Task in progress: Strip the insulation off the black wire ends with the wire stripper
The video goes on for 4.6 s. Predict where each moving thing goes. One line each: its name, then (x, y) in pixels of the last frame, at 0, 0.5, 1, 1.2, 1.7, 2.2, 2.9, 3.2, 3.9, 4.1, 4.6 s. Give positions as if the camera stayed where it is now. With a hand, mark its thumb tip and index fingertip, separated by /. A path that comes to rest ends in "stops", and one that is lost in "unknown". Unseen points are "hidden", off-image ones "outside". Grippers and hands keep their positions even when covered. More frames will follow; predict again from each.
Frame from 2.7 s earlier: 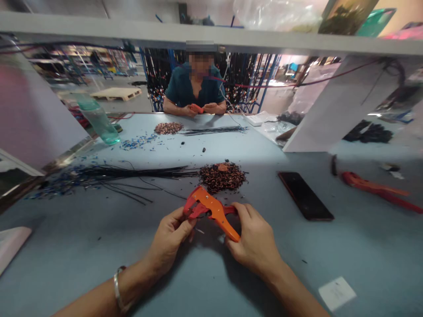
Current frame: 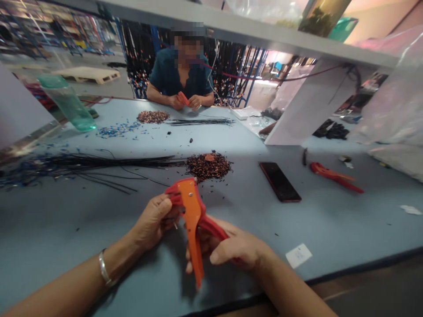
orange and red wire stripper: (194, 217) (231, 246) (208, 223) (222, 193) (212, 190) (202, 194) (249, 189) (234, 197) (210, 206) (210, 206) (210, 216)
short black wire: hidden (166, 197) (164, 193) (164, 192) (162, 192) (161, 192) (172, 199) (178, 196) (171, 200) (176, 201) (171, 216)
right hand: (214, 264)/(189, 229) (265, 258)/(236, 229) (234, 233)/(215, 209) (238, 211)/(225, 191) (232, 207)/(220, 185) (226, 193)/(204, 181) (277, 201)/(254, 181) (257, 215)/(243, 194) (220, 237)/(203, 220) (223, 235)/(205, 219) (220, 246)/(205, 233)

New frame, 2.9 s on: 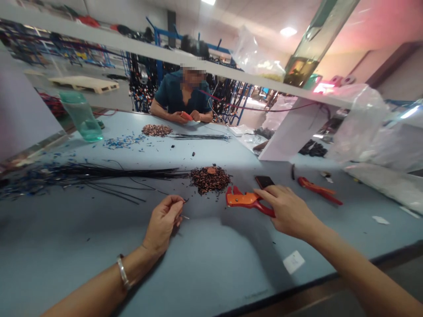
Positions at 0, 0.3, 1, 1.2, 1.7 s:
orange and red wire stripper: (249, 200) (236, 207) (217, 215) (218, 214) (219, 224)
short black wire: (183, 208) (189, 205) (182, 209) (186, 210) (184, 223)
left hand: (184, 201)/(183, 203) (190, 204)/(191, 205) (187, 200)/(185, 209) (190, 202)/(190, 208) (193, 206)/(195, 214)
right hand: (274, 210)/(253, 192) (258, 224)/(244, 205) (229, 242)/(211, 227) (232, 241)/(213, 227) (230, 249)/(214, 240)

